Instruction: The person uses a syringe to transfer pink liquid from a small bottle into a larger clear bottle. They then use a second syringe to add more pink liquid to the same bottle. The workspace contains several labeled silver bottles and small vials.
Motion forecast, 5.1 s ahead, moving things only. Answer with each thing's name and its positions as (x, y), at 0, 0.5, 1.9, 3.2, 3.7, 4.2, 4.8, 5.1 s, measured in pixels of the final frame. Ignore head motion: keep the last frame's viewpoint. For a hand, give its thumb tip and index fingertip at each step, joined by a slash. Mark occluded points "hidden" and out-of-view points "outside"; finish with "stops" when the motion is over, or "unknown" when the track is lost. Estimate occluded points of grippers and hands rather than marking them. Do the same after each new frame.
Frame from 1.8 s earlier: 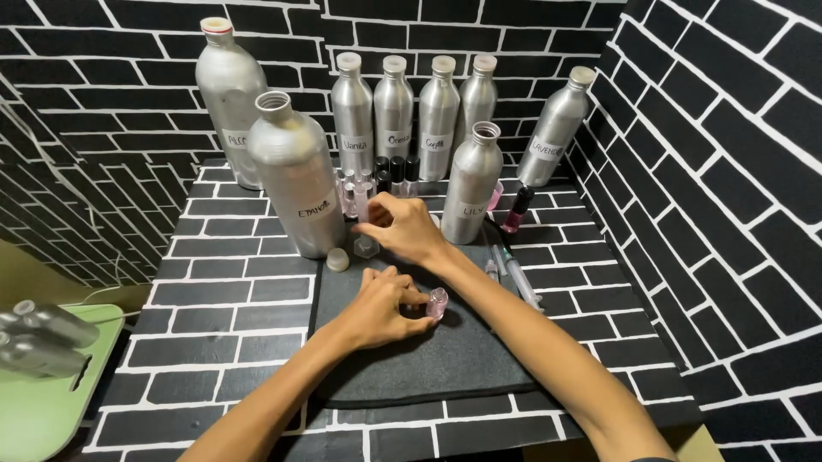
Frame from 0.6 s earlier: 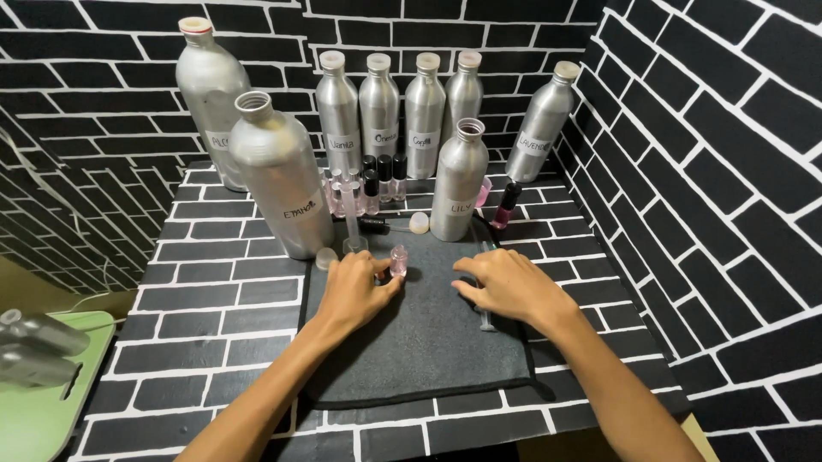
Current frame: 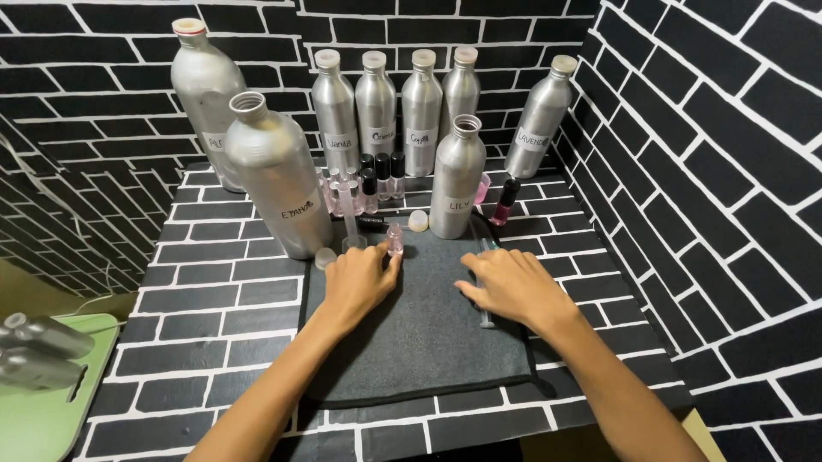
plastic syringe with flexible tube: (485, 308) (472, 288) (430, 262) (428, 281) (407, 275) (405, 254) (414, 208) (418, 204)
left hand: (400, 259)/(389, 252) (402, 272)/(381, 271) (419, 292)/(419, 277) (405, 319)/(398, 308) (417, 308)/(393, 314) (414, 310)/(399, 306) (397, 272)/(393, 248) (406, 267)/(407, 239)
right hand: (459, 287)/(468, 270) (458, 297)/(461, 294) (443, 257)/(425, 241) (440, 257)/(419, 240) (422, 250)/(404, 230) (415, 226)/(407, 200) (431, 188)/(418, 158) (431, 192)/(417, 158)

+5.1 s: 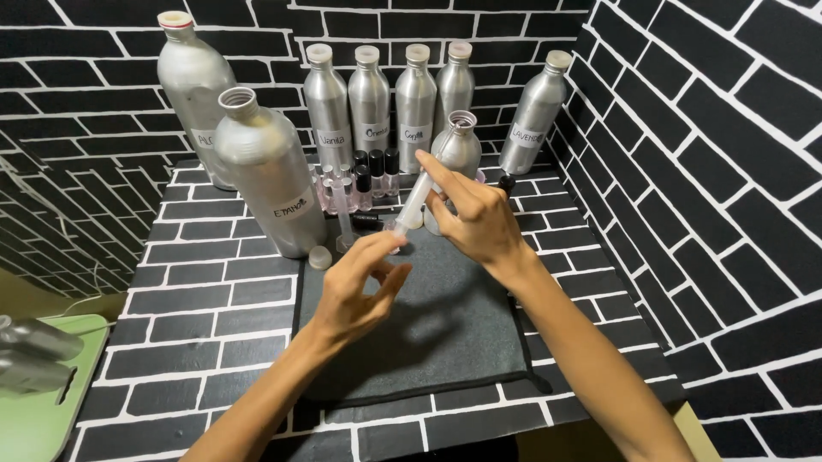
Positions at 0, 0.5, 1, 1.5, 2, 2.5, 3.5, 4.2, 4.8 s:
plastic syringe with flexible tube: (415, 200) (410, 206) (415, 210) (417, 205) (423, 208) (428, 208) (433, 210) (434, 215) (438, 221)
left hand: (403, 264)/(404, 236) (395, 254)/(390, 241) (403, 257)/(400, 244) (400, 252)/(402, 232) (410, 268)/(413, 242) (412, 278)/(415, 251) (408, 290)/(417, 266) (400, 295)/(419, 275) (404, 307)/(426, 283)
right hand: (427, 188)/(413, 154) (421, 194)/(409, 171) (417, 193)/(404, 184) (420, 189)/(408, 183) (430, 183)/(415, 182) (433, 179)/(418, 181) (439, 178)/(423, 181) (442, 176)/(427, 179) (446, 175)/(431, 177)

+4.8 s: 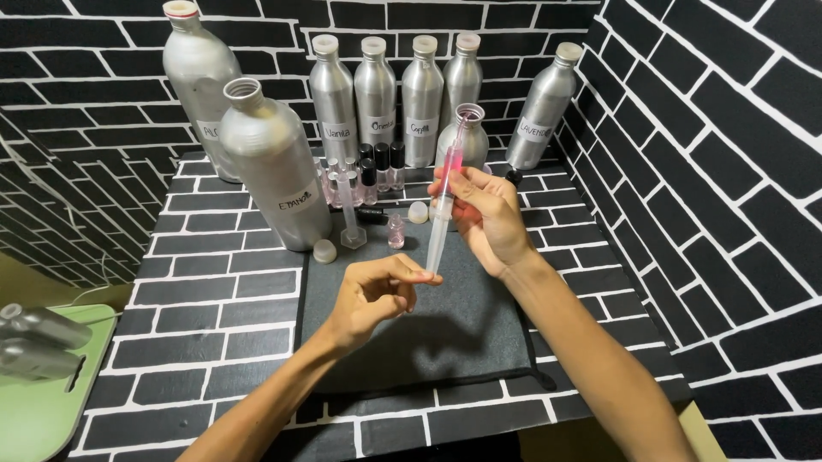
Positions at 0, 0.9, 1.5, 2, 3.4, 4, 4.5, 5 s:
clear plastic graduated cylinder: (349, 212) (349, 212) (349, 210) (351, 207) (369, 223) (363, 220) (387, 230) (390, 231)
plastic syringe with flexible tube: (443, 216) (470, 213) (487, 253) (512, 243) (507, 239) (509, 238) (495, 237) (464, 248)
left hand: (407, 302)/(430, 278) (370, 241)/(374, 223) (357, 223)/(344, 193) (354, 222)/(354, 203) (375, 237)/(367, 226) (368, 232)/(361, 221) (391, 247)/(384, 232) (397, 248)/(392, 232)
right hand: (452, 169)/(436, 171) (475, 166)/(458, 165) (481, 240)/(468, 221) (504, 231)/(494, 225) (502, 232)/(495, 204) (503, 232)/(496, 206) (484, 232)/(480, 202) (465, 278)/(444, 252)

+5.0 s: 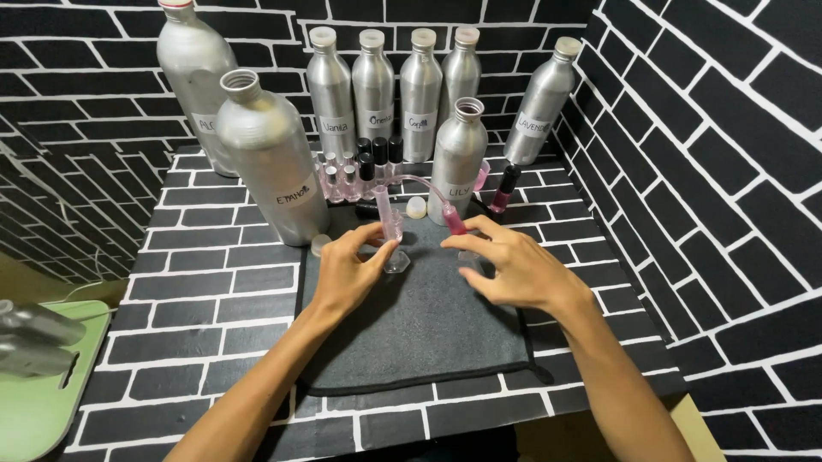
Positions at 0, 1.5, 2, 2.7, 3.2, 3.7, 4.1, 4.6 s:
left hand: (396, 244)/(391, 227) (386, 246)/(381, 223) (390, 251)/(390, 226) (384, 258)/(391, 228) stops
right hand: (464, 274)/(443, 248) (476, 299)/(443, 252) (473, 298)/(442, 247) stops

